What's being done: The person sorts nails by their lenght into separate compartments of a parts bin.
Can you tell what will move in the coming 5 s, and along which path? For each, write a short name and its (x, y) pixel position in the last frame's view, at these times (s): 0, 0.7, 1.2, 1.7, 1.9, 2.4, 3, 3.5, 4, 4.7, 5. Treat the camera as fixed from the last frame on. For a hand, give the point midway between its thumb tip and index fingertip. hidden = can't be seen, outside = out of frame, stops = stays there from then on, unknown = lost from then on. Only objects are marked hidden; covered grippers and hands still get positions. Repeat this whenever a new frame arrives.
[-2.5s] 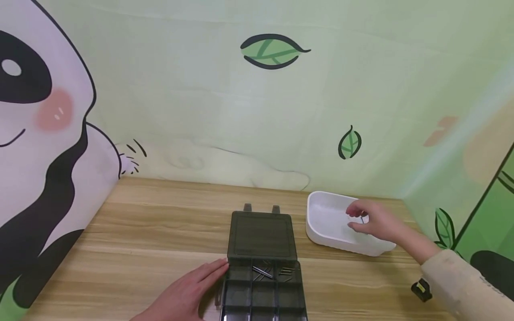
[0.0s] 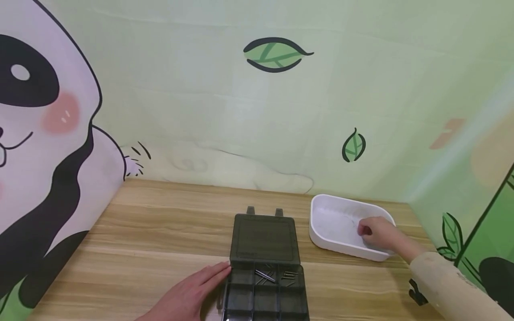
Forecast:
short metal nail: hidden hidden (354, 232) (330, 235) (321, 236) (302, 252) (290, 268) (287, 276) (291, 283) stops
right hand: (351, 231) (352, 233) (344, 226) (322, 229) (315, 232) (298, 245) (289, 258) (286, 265) (290, 262) (310, 245) (319, 240)

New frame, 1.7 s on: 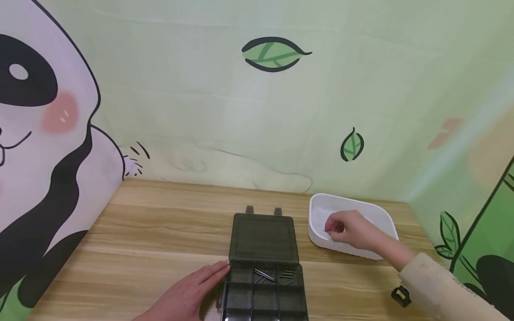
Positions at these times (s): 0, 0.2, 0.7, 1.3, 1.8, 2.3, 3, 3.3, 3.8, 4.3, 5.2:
short metal nail: (328, 234) (320, 236) (301, 251) (289, 267) (286, 275) (290, 282) stops
right hand: (321, 228) (314, 231) (297, 244) (287, 257) (285, 264) (289, 261) (308, 244) (317, 239) (329, 231) (342, 223) (349, 224)

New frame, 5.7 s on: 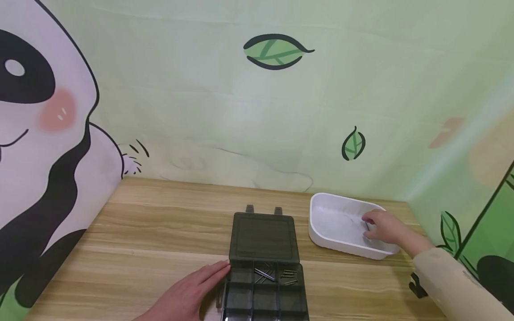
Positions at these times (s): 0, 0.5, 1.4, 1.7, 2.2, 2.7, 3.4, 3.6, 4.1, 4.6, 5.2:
long metal nail: (368, 226) hidden hidden hidden (355, 225) (351, 228) (351, 224) (348, 220) (332, 220) (307, 231) (271, 261)
right hand: (352, 223) (354, 226) (345, 223) (344, 223) (346, 223) (344, 226) (343, 223) (341, 219) (328, 218) (306, 227) (274, 254)

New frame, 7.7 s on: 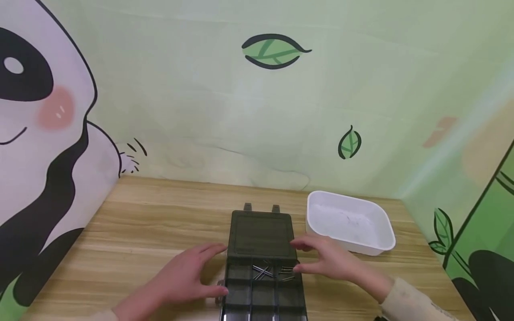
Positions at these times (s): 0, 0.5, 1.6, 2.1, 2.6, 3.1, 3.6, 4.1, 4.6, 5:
left hand: (228, 259) (225, 239) (230, 236) (229, 232) (227, 232) (226, 236) (228, 241) (227, 245) (228, 248) (227, 252)
right hand: (286, 248) (291, 249) (292, 245) (293, 243) (295, 245) (297, 248) (298, 251) (299, 252) (299, 254) (297, 257)

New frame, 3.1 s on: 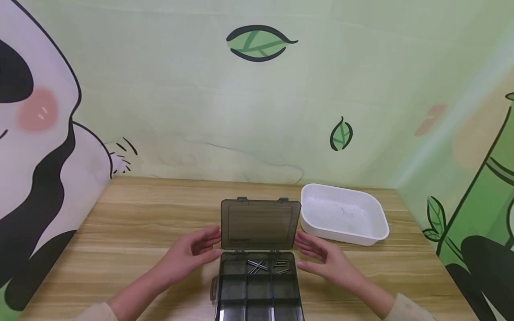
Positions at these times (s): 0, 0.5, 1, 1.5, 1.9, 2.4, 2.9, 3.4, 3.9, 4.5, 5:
hinged lid of dark translucent parts bin: (259, 224) (260, 228) (261, 233) (261, 233) (261, 234) (261, 240) (261, 256) (260, 276) (259, 285) stops
left hand: (220, 232) (221, 238) (220, 242) (222, 245) (221, 248) (220, 253) (218, 260) (221, 274) (220, 288) (223, 287) (229, 285)
right hand: (291, 242) (292, 245) (294, 246) (293, 248) (291, 251) (291, 255) (292, 263) (295, 277) (295, 282) (293, 286) (285, 285)

